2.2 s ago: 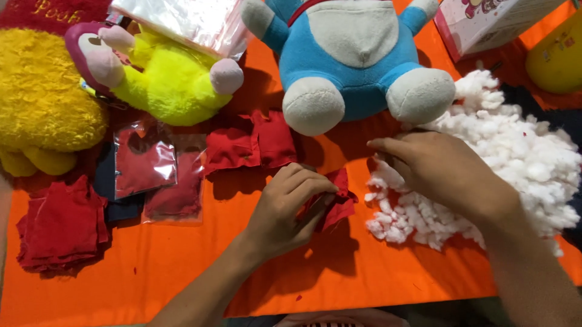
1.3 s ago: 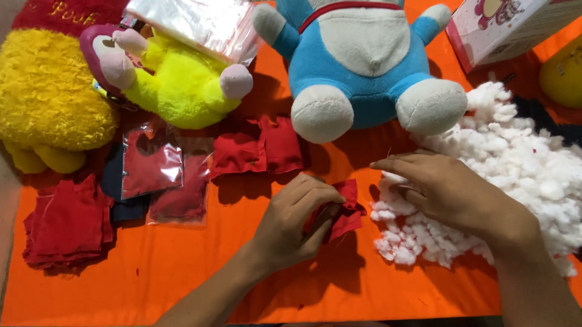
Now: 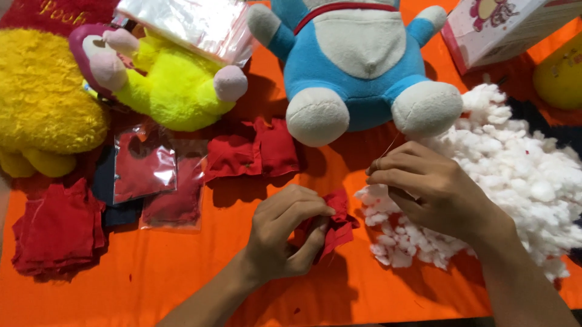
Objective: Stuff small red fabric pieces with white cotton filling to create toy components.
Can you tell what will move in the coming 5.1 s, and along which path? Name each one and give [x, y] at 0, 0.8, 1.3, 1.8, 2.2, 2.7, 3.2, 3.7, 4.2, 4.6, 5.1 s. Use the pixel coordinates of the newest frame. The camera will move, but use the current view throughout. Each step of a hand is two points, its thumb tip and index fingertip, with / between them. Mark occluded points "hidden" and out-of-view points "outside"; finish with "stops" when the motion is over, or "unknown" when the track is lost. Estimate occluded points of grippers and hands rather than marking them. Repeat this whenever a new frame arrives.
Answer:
red fabric pouch: [332, 223] [330, 218] [327, 217] [329, 216] [324, 205] [330, 205] [335, 209] [329, 204] [332, 194] [342, 202] [345, 207]
white cotton tuft: hidden hidden hidden hidden hidden [353, 188] [351, 200] [346, 198] hidden hidden hidden
left hand: [320, 218]/[330, 215] [321, 210]/[327, 209] [318, 209]/[324, 207] [320, 210]/[326, 209] [315, 202]/[321, 189] [328, 201]/[330, 195] [333, 206]/[333, 201] [329, 202]/[325, 199] [343, 215]/[320, 169] [339, 217]/[338, 199] [343, 229]/[345, 197]
right hand: [381, 184]/[370, 183] [368, 188]/[369, 181] [375, 188]/[361, 169] [391, 169]/[375, 151] [385, 164]/[379, 158] [373, 198]/[358, 186] [358, 206]/[355, 195] [349, 212]/[348, 197] [364, 206]/[355, 189] [363, 208]/[364, 185] [361, 222]/[358, 213]

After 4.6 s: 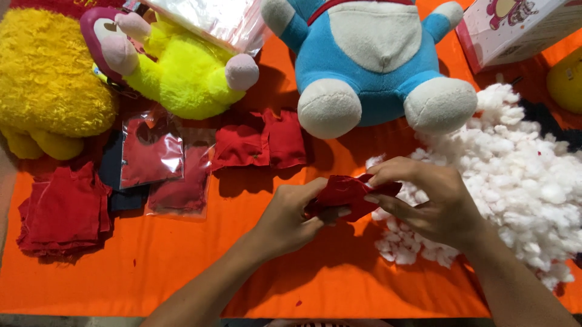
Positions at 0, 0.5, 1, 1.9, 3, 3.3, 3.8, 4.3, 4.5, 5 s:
red fabric pouch: [349, 195] [352, 201] [361, 208] [363, 210] [366, 210] [366, 203] [367, 206] [367, 218] [371, 203] [365, 206]
left hand: [345, 211]/[345, 193] [349, 223]/[353, 191] [344, 219]/[354, 197] [348, 220]/[354, 202] [346, 217]/[350, 204] [346, 218]/[349, 206] [346, 214]/[356, 194] [341, 213]/[348, 213] [339, 210]/[352, 204] [336, 205]/[353, 189]
right hand: [371, 203]/[372, 179] [368, 216]/[365, 207] [372, 226]/[355, 204] [367, 224]/[369, 220] [370, 227]/[361, 228] [372, 220]/[364, 216] [373, 225]/[366, 219] [376, 236]/[381, 248] [367, 228]/[372, 222] [364, 229]/[374, 232]

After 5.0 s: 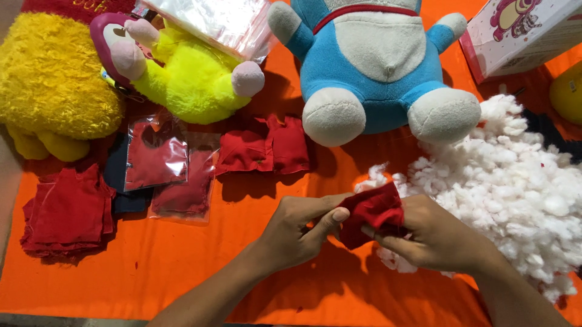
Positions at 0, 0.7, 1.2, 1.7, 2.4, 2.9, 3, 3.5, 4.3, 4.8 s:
red fabric pouch: [371, 214] [350, 205] [355, 209] [352, 214] [355, 223] [355, 221] stops
white cotton tuft: hidden [378, 174] [378, 174] [377, 193] [364, 201] [360, 196] [361, 196] [364, 197] [359, 192] [364, 197]
left hand: [343, 213]/[359, 197] [355, 221]/[348, 184] [348, 215]/[350, 199] [352, 215]/[346, 203] [355, 223]/[359, 211] [353, 217]/[356, 207] [352, 216]/[355, 211] [345, 217]/[362, 203] [346, 219]/[363, 204] [327, 219]/[359, 204]
right hand: [369, 237]/[379, 240] [366, 219]/[355, 211] [410, 192]/[401, 171] [385, 201]/[382, 185] [374, 214]/[357, 190] [371, 204]/[368, 194] [375, 200]/[368, 194] [373, 211]/[364, 191] [375, 209]/[358, 194] [372, 199]/[367, 189]

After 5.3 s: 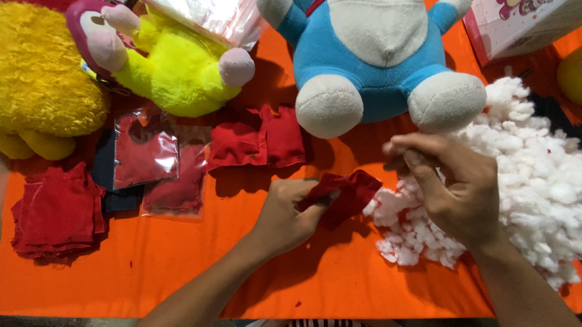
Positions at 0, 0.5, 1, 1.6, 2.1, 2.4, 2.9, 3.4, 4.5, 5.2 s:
red fabric pouch: [344, 196] [336, 196] [331, 200] [336, 204] [342, 204] [356, 188] [354, 195] [355, 190] [354, 207] [362, 193]
left hand: [332, 194]/[319, 212] [334, 193]/[345, 190] [345, 201]/[337, 204] [341, 198]/[345, 189] [348, 202]/[354, 211] [343, 202]/[350, 187] [339, 198]/[356, 181] [338, 197]/[360, 178] [346, 206]/[359, 189] [342, 198]/[351, 188]
right hand: [404, 154]/[393, 142] [370, 194]/[356, 183] [362, 204]/[356, 193] [355, 203]/[351, 189] [346, 215]/[362, 217] [365, 191]/[372, 176] [365, 201]/[366, 197] [359, 200]/[363, 192] [350, 220]/[360, 223] [350, 202]/[353, 200]

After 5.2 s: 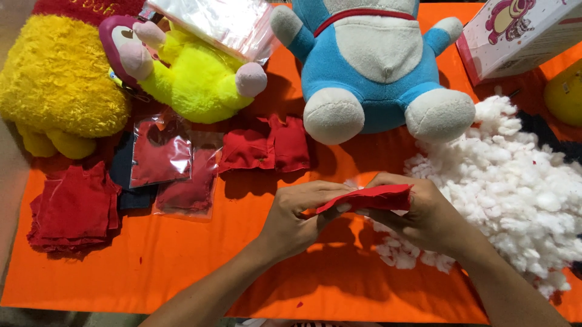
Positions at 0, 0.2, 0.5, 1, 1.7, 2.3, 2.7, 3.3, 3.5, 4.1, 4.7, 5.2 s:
red fabric pouch: [366, 199] [365, 204] [368, 194] [367, 195] [370, 196] [367, 191] [364, 185] [361, 191] [358, 189] [346, 197] [333, 182] [337, 195]
left hand: [347, 203]/[356, 194] [347, 203]/[356, 197] [345, 206]/[351, 191] [343, 206]/[350, 190] [340, 201]/[346, 191] [338, 197]/[342, 189] [335, 197]/[334, 189] [331, 186]/[340, 181] [330, 178]/[324, 150] [339, 187]/[342, 183] [316, 177]/[319, 179] [329, 182]/[331, 186]
right hand: [355, 208]/[358, 206] [362, 207]/[365, 215] [360, 218]/[348, 184] [369, 208]/[349, 184] [361, 214]/[348, 187] [359, 205]/[365, 212] [369, 200]/[376, 210] [370, 207]/[358, 204] [371, 217]/[356, 202] [365, 240]/[363, 218] [367, 195]/[364, 189] [359, 202]/[380, 209]

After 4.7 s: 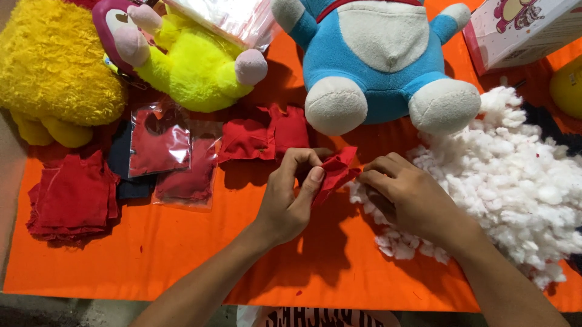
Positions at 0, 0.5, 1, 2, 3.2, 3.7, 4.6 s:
red fabric pouch: [333, 174] [337, 187] [341, 196] [347, 202] [354, 198] [348, 195] [357, 199]
left hand: [316, 169]/[319, 171] [329, 175]/[331, 179] [335, 181]/[335, 187] [336, 190]/[334, 192] [347, 196]/[346, 191] [343, 191]/[343, 187] [351, 206]/[357, 189]
right hand: [367, 187]/[364, 181] [359, 194]/[380, 202] [355, 197]/[361, 191] [380, 178]/[362, 167] [378, 183]/[370, 171] [374, 194]/[364, 177] [357, 208]/[354, 213]

